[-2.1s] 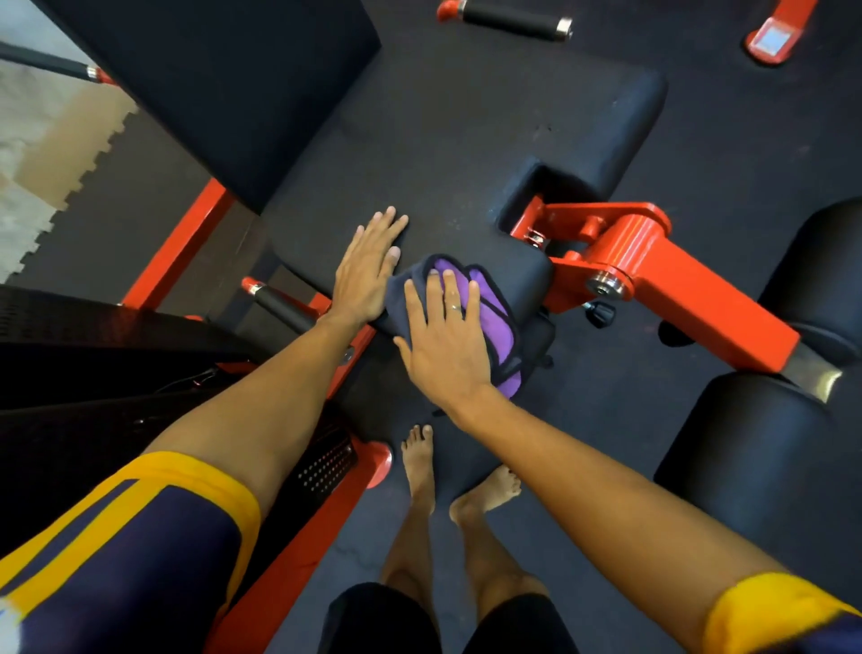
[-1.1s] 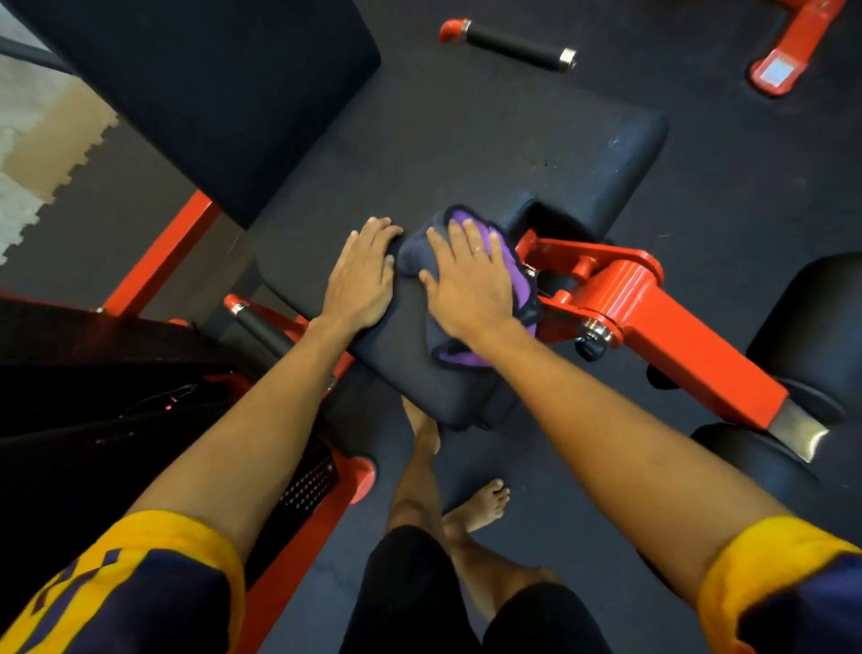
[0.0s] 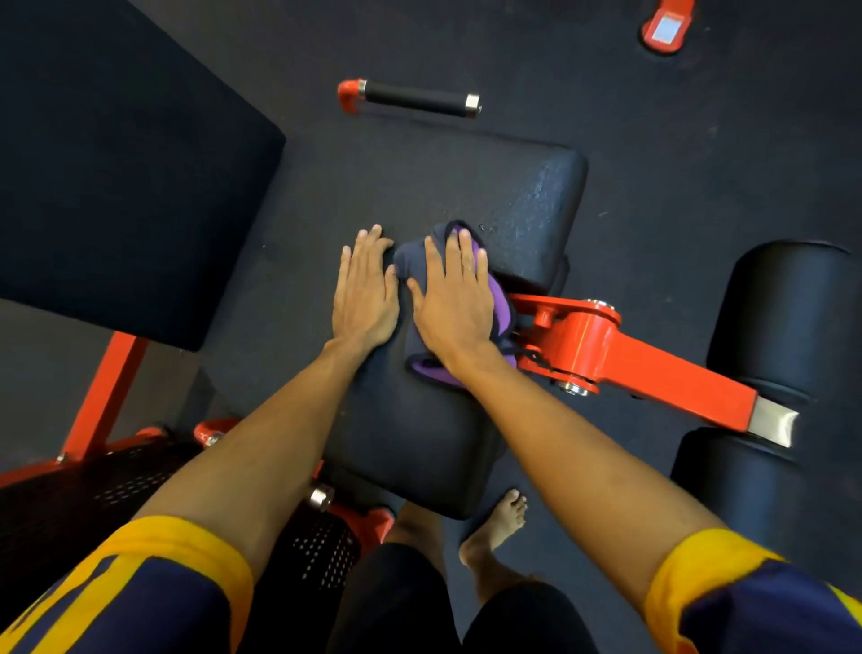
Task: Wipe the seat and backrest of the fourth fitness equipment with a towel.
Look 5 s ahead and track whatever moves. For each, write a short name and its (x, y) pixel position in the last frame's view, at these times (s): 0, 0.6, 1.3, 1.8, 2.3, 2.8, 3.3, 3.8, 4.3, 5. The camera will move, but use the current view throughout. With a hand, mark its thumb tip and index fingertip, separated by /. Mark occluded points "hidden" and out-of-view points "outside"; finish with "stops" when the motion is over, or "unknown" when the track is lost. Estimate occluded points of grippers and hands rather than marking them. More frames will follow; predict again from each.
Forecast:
dark blue and purple towel: (455, 302) (483, 295) (513, 262) (519, 252) (522, 236) (534, 243) (550, 230) (555, 220) (544, 201) (555, 202)
left hand: (386, 267)/(387, 243) (380, 270)/(384, 233) (449, 222)/(451, 188) (465, 202)/(464, 163) (463, 205)/(464, 165) (461, 205)/(463, 167) (464, 197)/(466, 164) (461, 198)/(454, 161) (453, 198)/(430, 167) (450, 200)/(428, 168)
right hand: (416, 281)/(437, 240) (453, 280)/(487, 234) (487, 214)/(522, 170) (518, 189)/(580, 163) (561, 171)/(598, 164) (535, 179)/(591, 160) (511, 207)/(524, 166) (512, 218)/(514, 173) (499, 195)/(504, 147) (523, 145)/(543, 146)

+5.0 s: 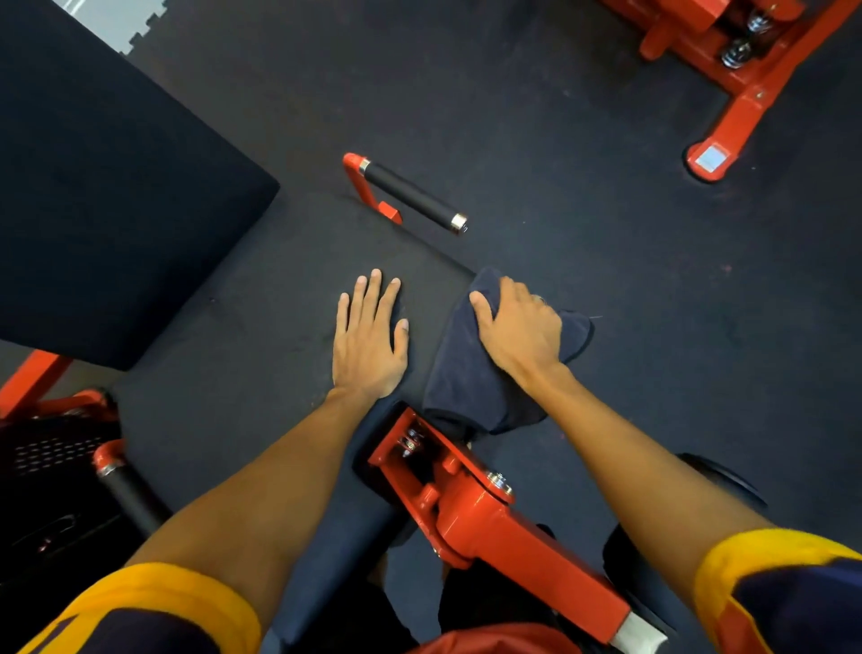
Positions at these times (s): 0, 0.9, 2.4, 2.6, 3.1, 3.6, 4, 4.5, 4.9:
dark blue and purple towel: (498, 356) (445, 350) (404, 277) (420, 288) (392, 272) (387, 273) (401, 298) (388, 301) (383, 333)
left hand: (398, 321)/(388, 282) (366, 331)/(354, 294) (325, 299)/(309, 265) (324, 296)/(309, 263) (320, 308)/(310, 265) (319, 307)/(308, 266) (320, 296)/(309, 263) (293, 295)/(278, 265) (276, 273)/(258, 244)
right hand: (481, 295)/(507, 294) (392, 326)/(397, 283) (372, 212)/(395, 210) (393, 232)/(420, 235) (365, 230)/(381, 205) (345, 240)/(348, 206) (360, 260)/(363, 224) (340, 271)/(346, 233) (334, 328)/(321, 300)

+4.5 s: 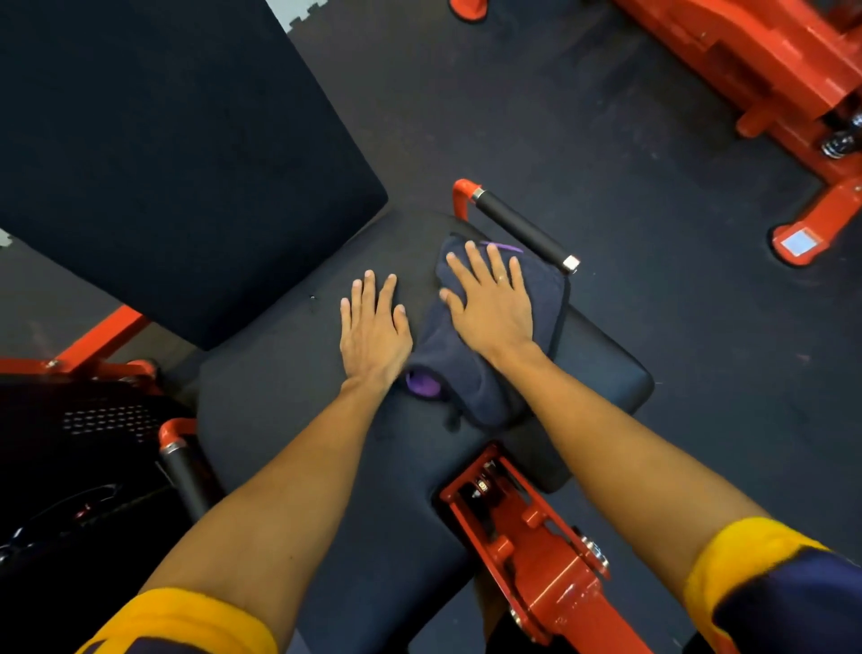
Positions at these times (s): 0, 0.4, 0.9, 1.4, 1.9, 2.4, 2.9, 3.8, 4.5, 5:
dark blue and purple towel: (488, 330) (481, 362) (458, 298) (435, 253) (432, 262) (443, 282) (438, 289) (395, 264) (419, 309) (424, 344)
left hand: (394, 307)/(382, 274) (379, 282)/(366, 251) (378, 285)/(356, 253) (376, 297)/(355, 254) (377, 296)/(354, 255) (374, 282)/(355, 255) (359, 289)/(348, 263) (337, 319)/(317, 282) (337, 308)/(320, 282) (336, 307)/(320, 283)
right hand: (447, 292)/(457, 255) (433, 347)/(421, 317) (415, 279)/(407, 247) (402, 204)/(427, 212) (392, 228)/(409, 208) (401, 257)/(404, 222) (397, 265)/(400, 230) (340, 245)/(362, 239) (379, 283)/(374, 255) (382, 326)/(372, 292)

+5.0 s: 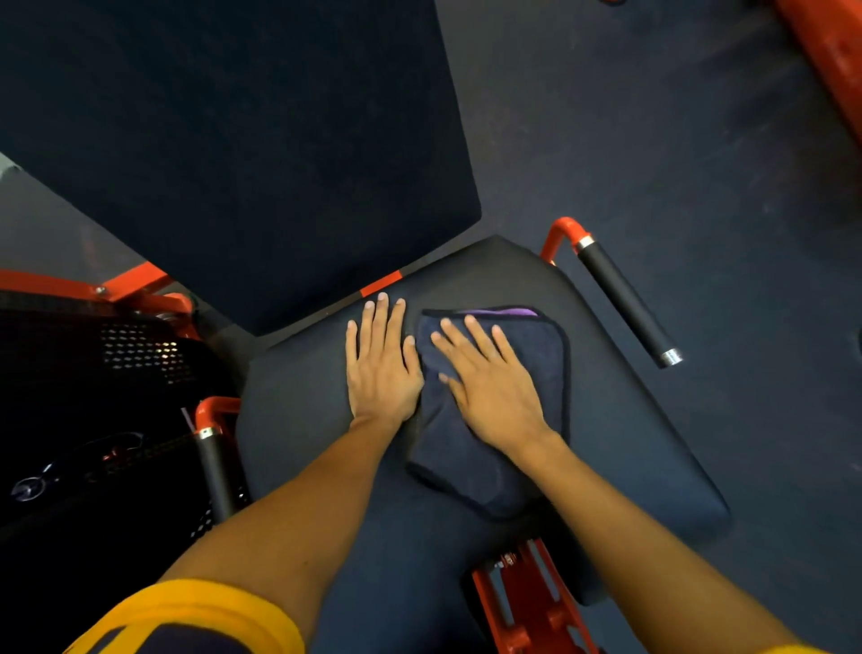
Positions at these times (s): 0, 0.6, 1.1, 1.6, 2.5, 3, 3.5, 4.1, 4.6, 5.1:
dark blue and purple towel: (490, 407) (484, 367) (493, 376) (481, 426) (467, 487) (473, 472) (456, 450) (441, 365) (433, 315) (409, 343)
left hand: (403, 339)/(391, 305) (405, 337)/(392, 303) (404, 341)/(390, 303) (378, 411)/(370, 370) (353, 466)/(344, 422) (349, 454)/(345, 411) (341, 404)/(331, 362) (329, 371)/(320, 333) (327, 371)/(315, 334) (326, 372)/(312, 336)
right hand: (450, 375)/(446, 333) (437, 334)/(444, 288) (455, 353)/(454, 308) (437, 406)/(444, 363) (418, 490)/(431, 426) (435, 473)/(439, 409) (418, 448)/(413, 383) (407, 376)/(395, 311) (387, 315)/(398, 289) (360, 353)/(361, 303)

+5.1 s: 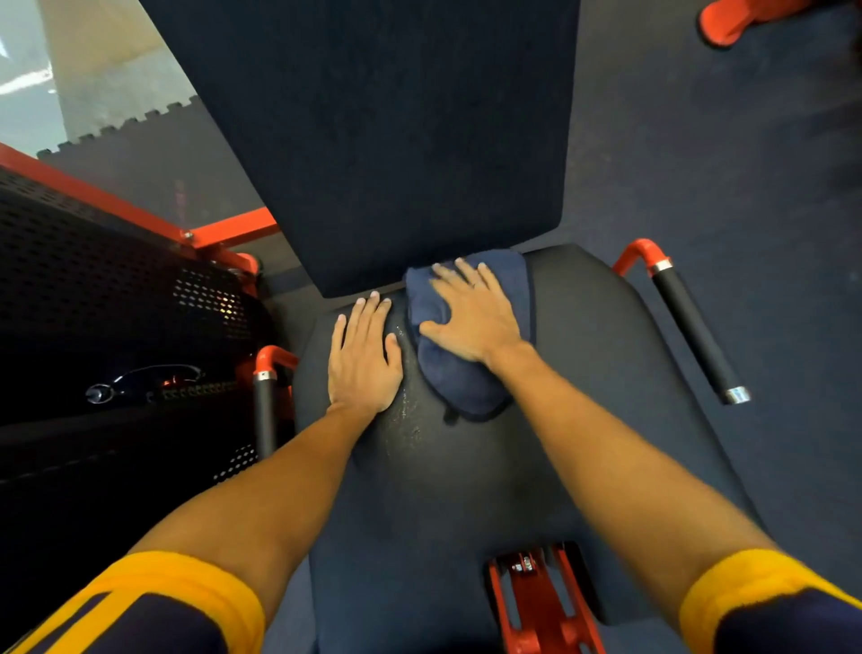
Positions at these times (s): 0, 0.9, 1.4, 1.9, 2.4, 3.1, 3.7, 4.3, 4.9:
dark blue and purple towel: (470, 328) (467, 365) (459, 405) (435, 476) (431, 479) (425, 405) (417, 332) (400, 372) (437, 423)
left hand: (386, 338)/(379, 303) (388, 337)/(381, 303) (387, 335)/(379, 300) (351, 396)/(339, 359) (340, 404)/(328, 365) (342, 380)/(320, 344) stops
right hand: (423, 327)/(431, 281) (417, 361)/(432, 301) (408, 397)/(419, 335) (381, 481)/(388, 408) (382, 479)/(389, 409) (390, 404)/(378, 342) (360, 320)/(382, 293) (356, 377)/(371, 317) (403, 428)/(393, 361)

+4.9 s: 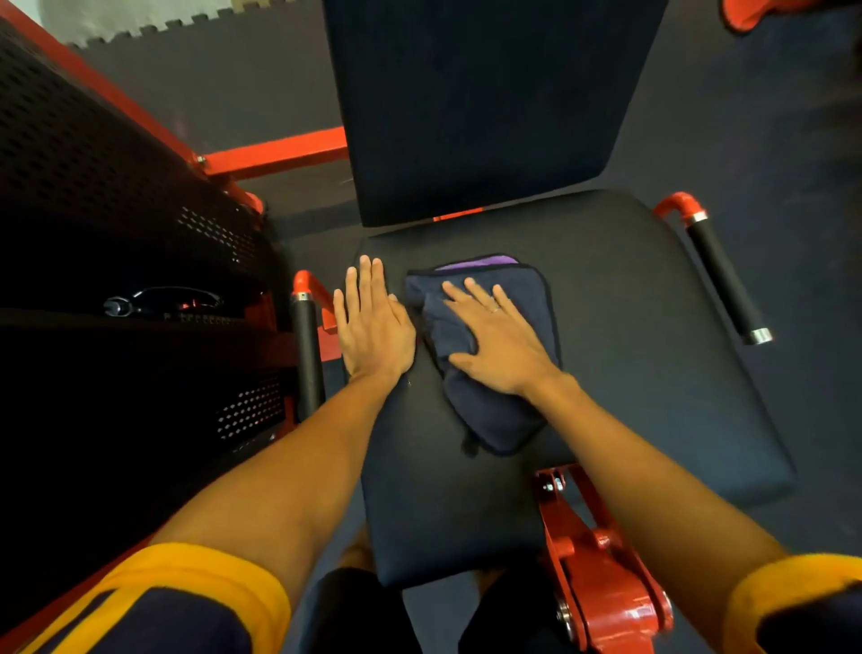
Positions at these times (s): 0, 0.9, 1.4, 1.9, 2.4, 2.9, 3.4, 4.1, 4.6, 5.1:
dark blue and purple towel: (489, 348) (470, 417) (444, 391) (420, 348) (412, 327) (397, 302) (385, 306) (396, 301) (394, 315) (384, 375)
left hand: (386, 302)/(369, 265) (381, 405)/(354, 369) (374, 406)/(348, 369) (369, 374)/(338, 347) (377, 375)/(338, 350) (373, 374)/(339, 347) (370, 377)/(341, 352) (367, 373)/(338, 344) (376, 401)/(340, 388) (376, 465)/(353, 454)
right hand: (453, 352)/(448, 285) (415, 417)/(422, 352) (410, 397)/(399, 330) (393, 362)/(368, 301) (388, 350)/(353, 298) (352, 321)/(343, 290) (335, 329)/(348, 301) (350, 311)/(342, 267) (343, 334)/(338, 292) (344, 421)/(359, 380)

